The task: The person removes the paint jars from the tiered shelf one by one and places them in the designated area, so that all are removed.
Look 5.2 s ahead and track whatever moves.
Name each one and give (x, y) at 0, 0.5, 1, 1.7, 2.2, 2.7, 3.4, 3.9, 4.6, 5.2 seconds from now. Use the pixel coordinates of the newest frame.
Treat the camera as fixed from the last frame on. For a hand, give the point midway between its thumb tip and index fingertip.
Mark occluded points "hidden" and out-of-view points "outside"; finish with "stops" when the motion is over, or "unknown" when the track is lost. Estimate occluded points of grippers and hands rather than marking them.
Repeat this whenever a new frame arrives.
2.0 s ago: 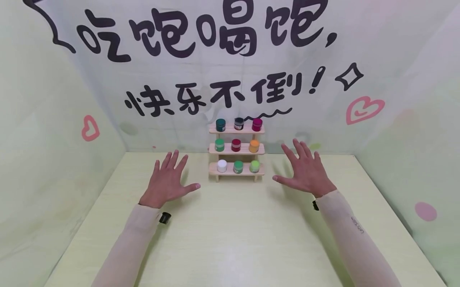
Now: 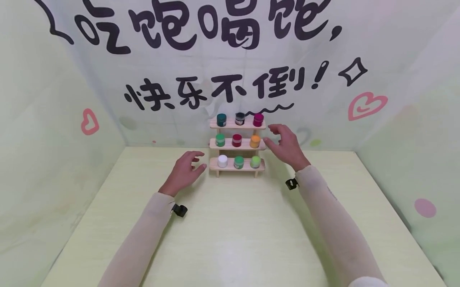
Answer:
dark teal paint jar: (221, 120) (221, 120) (221, 120) (220, 120) (206, 125) (194, 137) (188, 151) (190, 158) stops
left hand: (205, 160) (206, 139) (216, 119) (222, 118) (207, 124) (196, 136) (187, 151) (190, 158) (189, 158) (187, 152)
right hand: (268, 133) (268, 147) (262, 161) (260, 166) stops

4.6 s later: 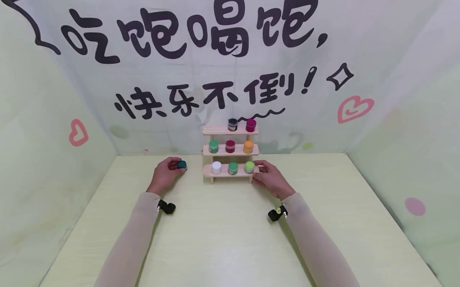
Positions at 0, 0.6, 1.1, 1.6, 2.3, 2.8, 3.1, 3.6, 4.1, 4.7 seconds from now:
black paint jar: (232, 124) (232, 124) (232, 124) (232, 124) (232, 124) (232, 123) (232, 126) (226, 132) (214, 139) (198, 149)
left hand: (183, 165) (180, 159) (191, 145) (210, 132) (232, 120) (236, 121) (235, 124) (229, 130) (217, 138) (200, 149)

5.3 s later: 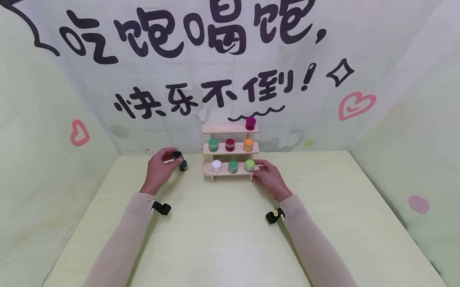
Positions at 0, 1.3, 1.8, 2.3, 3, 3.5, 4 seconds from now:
black paint jar: (177, 156) (167, 166) stops
left hand: (179, 154) (167, 165) (167, 164) (168, 154) (191, 135) (212, 127) (230, 123)

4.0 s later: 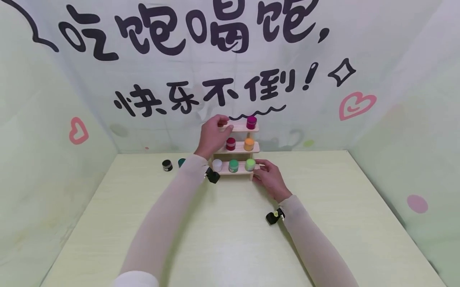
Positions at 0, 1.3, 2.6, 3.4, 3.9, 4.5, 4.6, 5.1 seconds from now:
magenta paint jar: (252, 122) (246, 122) (208, 139) (181, 150) (165, 157) (151, 165) stops
left hand: (232, 122) (249, 122) (210, 138) (183, 148) (167, 155) (152, 163) stops

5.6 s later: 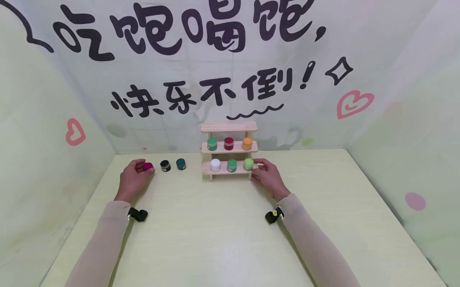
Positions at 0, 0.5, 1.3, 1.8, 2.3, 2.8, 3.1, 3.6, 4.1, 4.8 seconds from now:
green paint jar: (212, 143) (212, 143) (212, 143) (212, 143) (212, 143) (212, 143) (210, 143) (204, 147) (193, 151) (184, 165)
left hand: (148, 164) (149, 157) (175, 147) (194, 145) (208, 143) (213, 142) (211, 142) (206, 146) (195, 151) (186, 165)

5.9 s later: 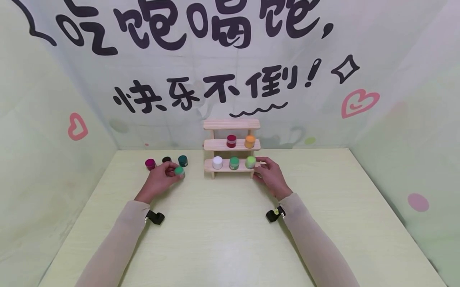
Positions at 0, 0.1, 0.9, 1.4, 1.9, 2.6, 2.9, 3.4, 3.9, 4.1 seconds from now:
left hand: (180, 173) (181, 173) (179, 170) (182, 163) (194, 156) (211, 145) (219, 142) (228, 140) (234, 140) (234, 140)

